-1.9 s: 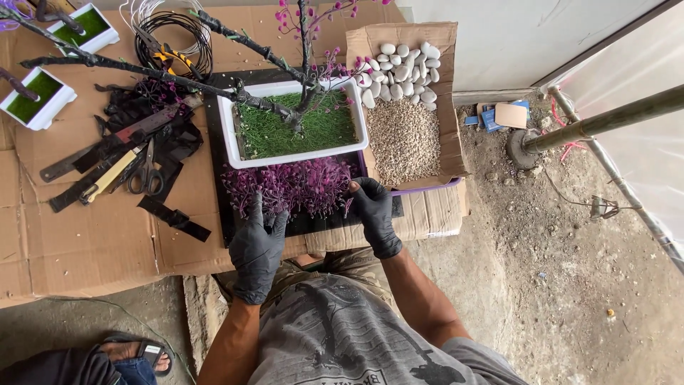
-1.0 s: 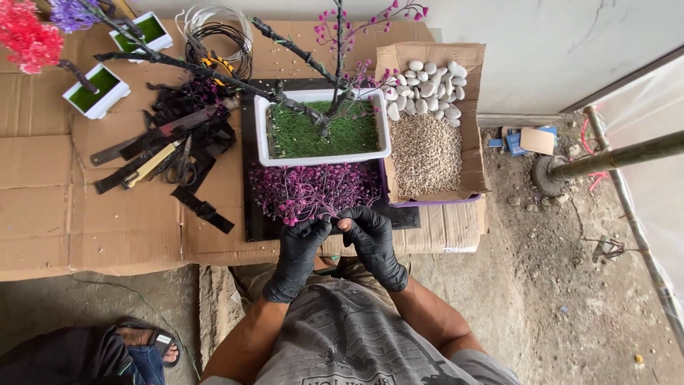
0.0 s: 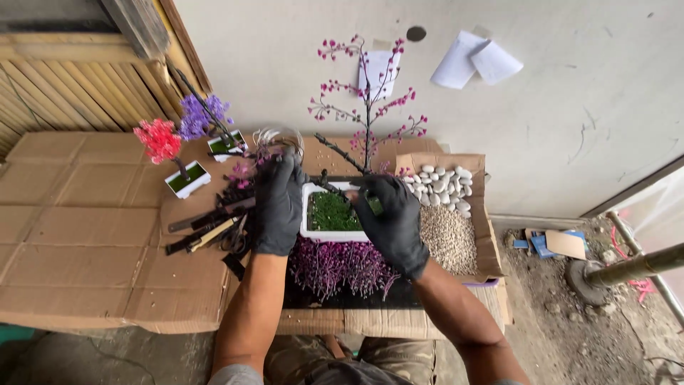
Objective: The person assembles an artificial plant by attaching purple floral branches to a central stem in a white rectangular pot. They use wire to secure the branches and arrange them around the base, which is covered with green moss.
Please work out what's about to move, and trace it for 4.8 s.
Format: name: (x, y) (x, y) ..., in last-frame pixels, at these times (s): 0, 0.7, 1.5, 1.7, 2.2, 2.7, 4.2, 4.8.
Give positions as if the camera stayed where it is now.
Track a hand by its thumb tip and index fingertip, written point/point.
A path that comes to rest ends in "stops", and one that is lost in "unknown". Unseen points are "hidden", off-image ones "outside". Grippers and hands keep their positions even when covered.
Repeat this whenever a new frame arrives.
purple flower sprig: (248, 169) (271, 133) (270, 132) (271, 133) (265, 132) (271, 130) (266, 145) (266, 145)
left hand: (287, 158)/(292, 155) (298, 138)/(301, 125) (302, 135)/(301, 131) (305, 133)/(304, 129) (313, 139)/(310, 130) (312, 140)/(309, 126) (289, 304)/(289, 301) (331, 291)/(319, 298)
right hand: (345, 189)/(355, 186) (331, 148)/(325, 135) (335, 151)/(318, 130) (330, 151)/(314, 131) (329, 150)/(315, 134) (330, 149)/(325, 135) (385, 314)/(386, 311) (383, 290)/(388, 293)

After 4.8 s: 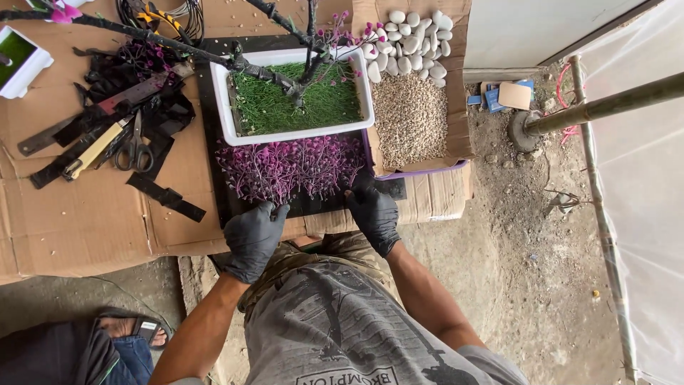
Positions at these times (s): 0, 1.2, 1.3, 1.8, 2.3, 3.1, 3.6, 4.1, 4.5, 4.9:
purple flower sprig: hidden hidden hidden (285, 215) (267, 212) (247, 235) outside outside outside outside
left hand: (286, 207)/(274, 217) (282, 205)/(270, 211) (294, 202)/(284, 204) (309, 206)/(301, 184) (296, 211)/(286, 195) (251, 213)/(239, 182) outside outside outside outside
right hand: (348, 194)/(354, 195) (350, 157)/(350, 159) (354, 156)/(350, 160) (315, 198)/(316, 207) (304, 205)/(303, 214) (284, 213)/(282, 215) (153, 206)/(145, 191) outside outside outside

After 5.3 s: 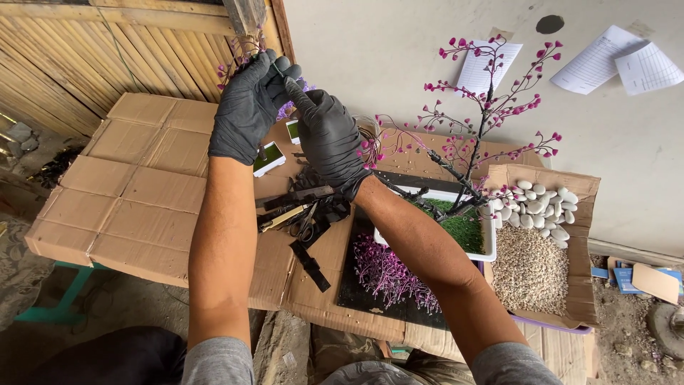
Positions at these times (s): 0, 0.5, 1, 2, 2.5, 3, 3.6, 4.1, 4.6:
left hand: (265, 59)/(272, 56) (267, 62)/(274, 58) (271, 65)/(278, 64) (273, 73)/(278, 69) (278, 76)/(286, 72) (276, 77)/(285, 70) (265, 130)/(266, 106) (293, 297)/(294, 286) (331, 334)/(330, 326)
right hand: (311, 117)/(290, 83) (309, 118)/(289, 81) (306, 121)/(286, 83) (306, 122)/(283, 82) (308, 118)/(289, 83) (307, 119)/(291, 85) (307, 169)/(292, 136) (403, 332)/(396, 315) (412, 371)/(405, 361)

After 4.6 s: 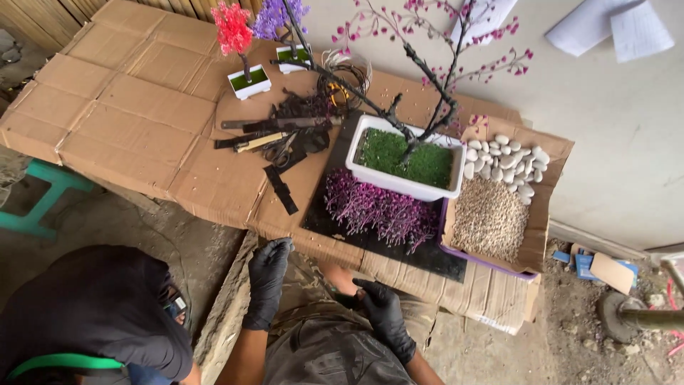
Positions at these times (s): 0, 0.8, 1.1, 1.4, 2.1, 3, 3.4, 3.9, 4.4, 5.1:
purple flower sprig: hidden hidden hidden hidden hidden (433, 221) (454, 223) (419, 228) (360, 211) (341, 218)
left hand: (287, 246)/(288, 239) (296, 262)/(303, 258) (299, 266)/(304, 261) (307, 268)/(311, 263) (335, 249)/(339, 244) (436, 260)/(431, 247) (423, 259)/(426, 237) (415, 245)/(421, 238) (369, 232)/(369, 231) (354, 236)/(353, 231)
right hand: (361, 290)/(356, 282) (382, 308)/(379, 299) (401, 293)/(405, 288) (414, 254)/(414, 249) (416, 234)/(415, 240) (431, 237)/(427, 242) (455, 253)/(452, 255) (418, 250)/(419, 248) (370, 232)/(368, 226) (347, 235)/(348, 233)

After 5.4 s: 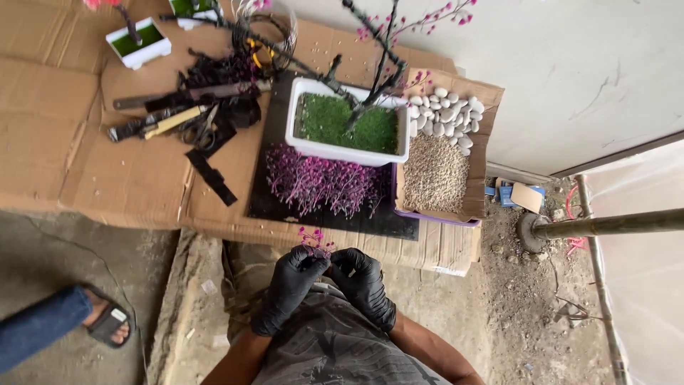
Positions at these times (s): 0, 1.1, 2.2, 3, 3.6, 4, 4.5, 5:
purple flower sprig: (314, 242) (303, 187) (271, 39) (293, 12) (302, 2) (299, 2) (295, 5) (289, 3)
left hand: (327, 262)/(325, 256) (331, 204)/(333, 201) (314, 48)/(314, 42) (355, 8)/(328, 2) (345, 3)/(321, 4) (347, 1)/(327, 3) (342, 8)/(323, 6) (350, 10)/(327, 8)
right hand: (325, 265)/(330, 262) (326, 204)/(332, 198) (386, 0)/outside outside outside outside (382, 0)/outside (374, 4)/outside

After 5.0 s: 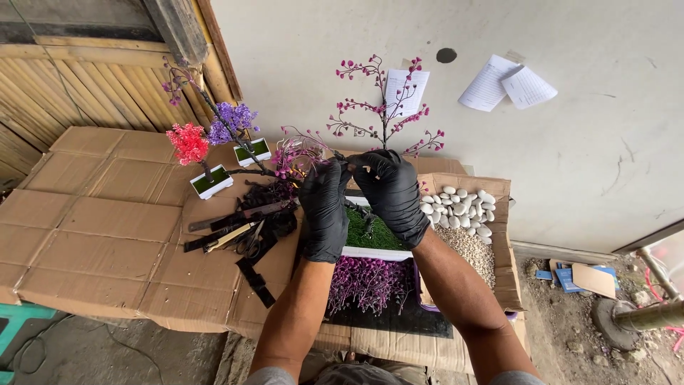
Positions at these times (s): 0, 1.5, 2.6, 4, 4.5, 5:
left hand: (342, 159)/(328, 158) (350, 156)/(335, 158) (332, 165)/(322, 160) (314, 205)/(307, 187) (311, 302)/(312, 296) (333, 315)/(327, 308)
right hand: (352, 161)/(352, 153) (350, 163)/(348, 156) (345, 162)/(354, 149) (350, 186)/(366, 161) (386, 319)/(386, 309) (397, 308)/(404, 310)

